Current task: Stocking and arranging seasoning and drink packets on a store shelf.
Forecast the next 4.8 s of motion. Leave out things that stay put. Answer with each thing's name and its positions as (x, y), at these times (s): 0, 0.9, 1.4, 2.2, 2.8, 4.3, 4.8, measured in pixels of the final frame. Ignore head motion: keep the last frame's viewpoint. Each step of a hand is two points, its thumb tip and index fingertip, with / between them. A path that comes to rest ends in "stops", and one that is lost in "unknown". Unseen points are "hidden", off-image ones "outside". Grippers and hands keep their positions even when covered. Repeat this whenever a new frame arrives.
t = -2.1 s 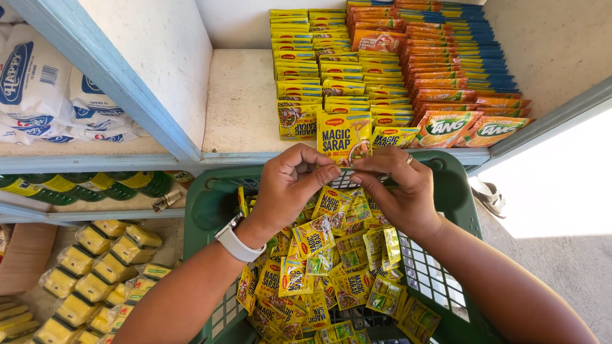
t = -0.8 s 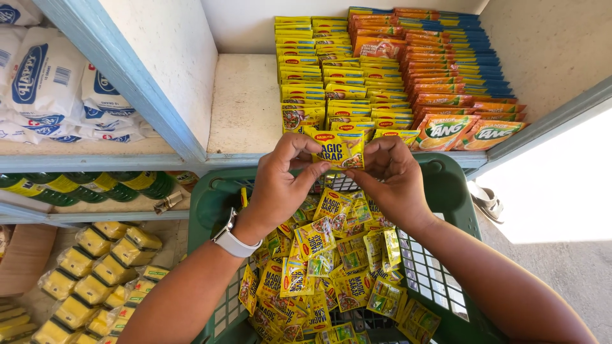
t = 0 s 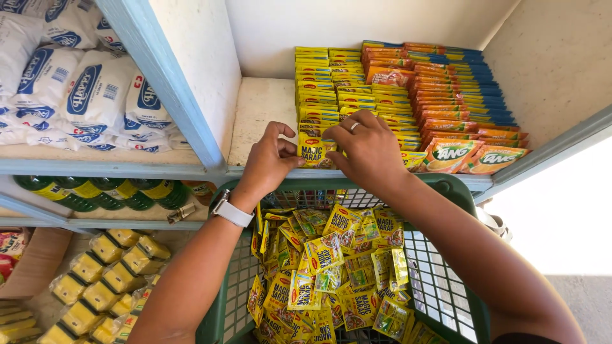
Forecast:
yellow Magic Sarap sachet: hidden hidden hidden hidden hidden (328, 149) (315, 152)
left hand: (302, 159)/(290, 136) (305, 162)/(292, 140) (302, 157)/(287, 143) (340, 309)/(351, 312) (341, 319)/(337, 317) (309, 155)/(305, 148) (302, 159)/(291, 147)
right hand: (329, 155)/(327, 136) (325, 160)/(320, 142) (339, 202)/(344, 185) (373, 265)/(367, 247) (368, 266)/(365, 250) (344, 145)/(345, 133) (328, 153)/(326, 142)

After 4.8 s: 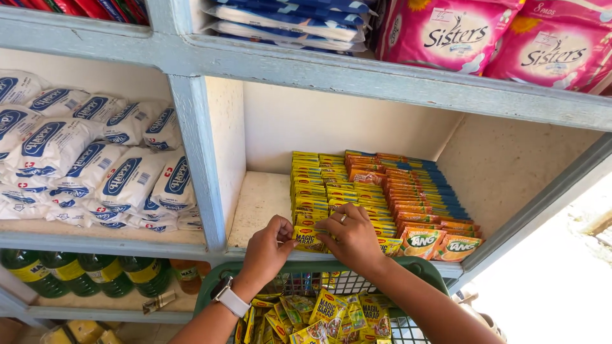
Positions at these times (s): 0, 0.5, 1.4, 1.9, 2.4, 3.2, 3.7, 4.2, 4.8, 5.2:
yellow Magic Sarap sachet: (312, 342) (312, 342) (312, 342) (312, 342) (312, 342) (312, 342) (314, 337) (316, 287) (317, 236) (314, 237)
left hand: (297, 242)/(288, 231) (297, 240)/(287, 227) (299, 240)/(289, 211) (298, 238)/(288, 209) (302, 231)/(290, 196) (303, 332)/(309, 317) outside/(306, 317) (316, 295)/(312, 271) (308, 238)/(307, 221) (303, 239)/(301, 223)
right hand: (319, 237)/(318, 227) (321, 237)/(318, 224) (323, 236)/(319, 220) (322, 238)/(319, 219) (332, 251)/(327, 229) outside/(338, 331) (338, 340)/(333, 317) (330, 299)/(330, 298) (334, 235)/(336, 220) (329, 235)/(329, 227)

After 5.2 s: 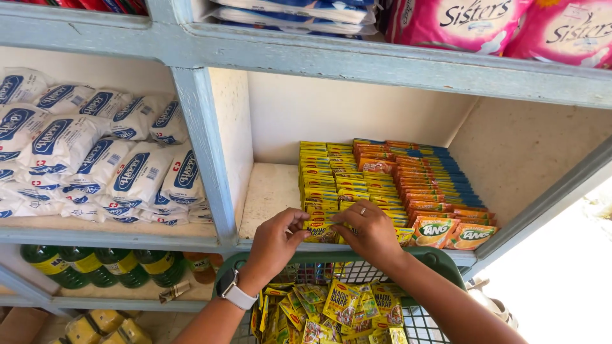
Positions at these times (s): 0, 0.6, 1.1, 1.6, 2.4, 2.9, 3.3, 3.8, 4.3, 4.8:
yellow Magic Sarap sachet: (341, 301) (341, 301) (341, 301) (341, 301) (341, 301) (341, 301) (341, 299) (341, 297) (355, 299) (331, 238)
left hand: (308, 233)/(305, 216) (306, 234)/(302, 223) (308, 233)/(302, 220) (314, 239)/(302, 208) (310, 235)/(299, 202) (313, 225)/(306, 208) (348, 309)/(352, 302) (330, 317)/(331, 302) (346, 313)/(343, 308) (320, 245)/(311, 238)
right hand: (335, 228)/(334, 220) (332, 229)/(331, 220) (328, 237)/(326, 217) (323, 236)/(319, 214) (325, 237)/(321, 211) (327, 252)/(319, 241) (383, 339)/(380, 325) outside/(351, 321) (376, 329)/(370, 302) (343, 242)/(356, 232)

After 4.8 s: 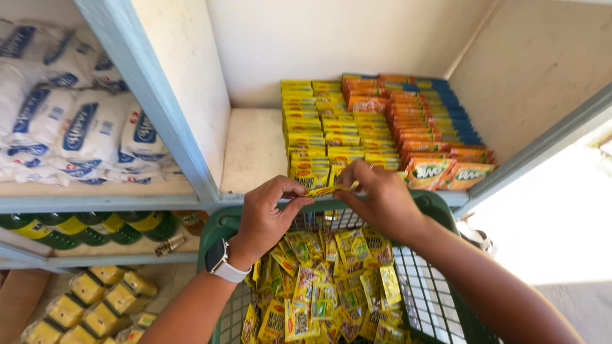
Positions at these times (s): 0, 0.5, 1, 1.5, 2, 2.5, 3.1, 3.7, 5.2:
yellow Magic Sarap sachet: (323, 190) (310, 189) (306, 189) (308, 185) stops
left hand: (311, 199)/(300, 192) (297, 192)/(292, 181) (296, 194)/(289, 181) (296, 189)/(297, 175) (295, 187)/(293, 170) (296, 192)/(290, 163) (322, 211)/(320, 173) (318, 204)/(311, 164) (322, 258)/(317, 248)
right hand: (336, 195)/(350, 183) (325, 188)/(331, 185) (320, 192)/(322, 186) (321, 185)/(319, 176) (317, 182)/(314, 172) (342, 171)/(346, 155) (354, 175)/(356, 164) (357, 172)/(360, 159) (327, 264)/(328, 252)

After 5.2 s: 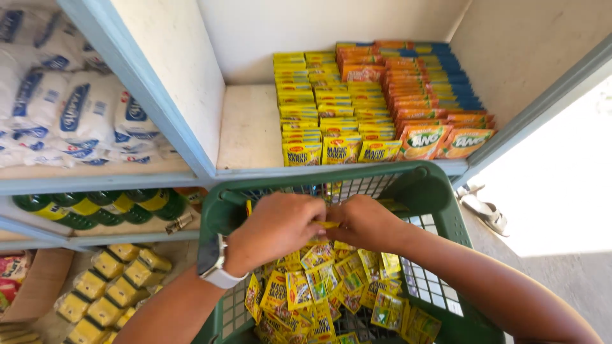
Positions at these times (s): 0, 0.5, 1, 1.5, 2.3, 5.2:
yellow Magic Sarap sachet: (328, 225) (318, 53) (270, 64) (265, 70) (267, 72) (261, 67)
left hand: (319, 233)/(315, 224) (306, 61)/(302, 50) (259, 64)/(264, 53) (259, 76)/(262, 63) (254, 79)/(250, 68) (258, 72)/(241, 51)
right hand: (326, 239)/(327, 227) (321, 80)/(316, 77) (312, 74)/(311, 65) (278, 74)/(273, 70) (289, 76)/(281, 61) unknown

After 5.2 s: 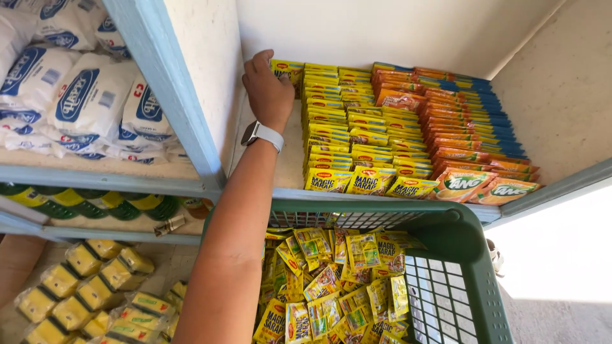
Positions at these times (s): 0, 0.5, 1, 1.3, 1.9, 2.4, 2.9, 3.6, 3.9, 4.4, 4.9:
yellow Magic Sarap sachet: hidden hidden hidden hidden hidden (327, 244) (332, 203) (304, 57) (292, 77) stops
left hand: (282, 79)/(268, 54) (324, 68)/(311, 30) (319, 251)/(317, 248) (302, 248)/(303, 246) (298, 242)/(298, 242) (304, 240)/(305, 240) (324, 209)/(333, 163) (285, 59)/(285, 50) (277, 87)/(276, 73) (278, 86)/(276, 75) (287, 89)/(270, 70)

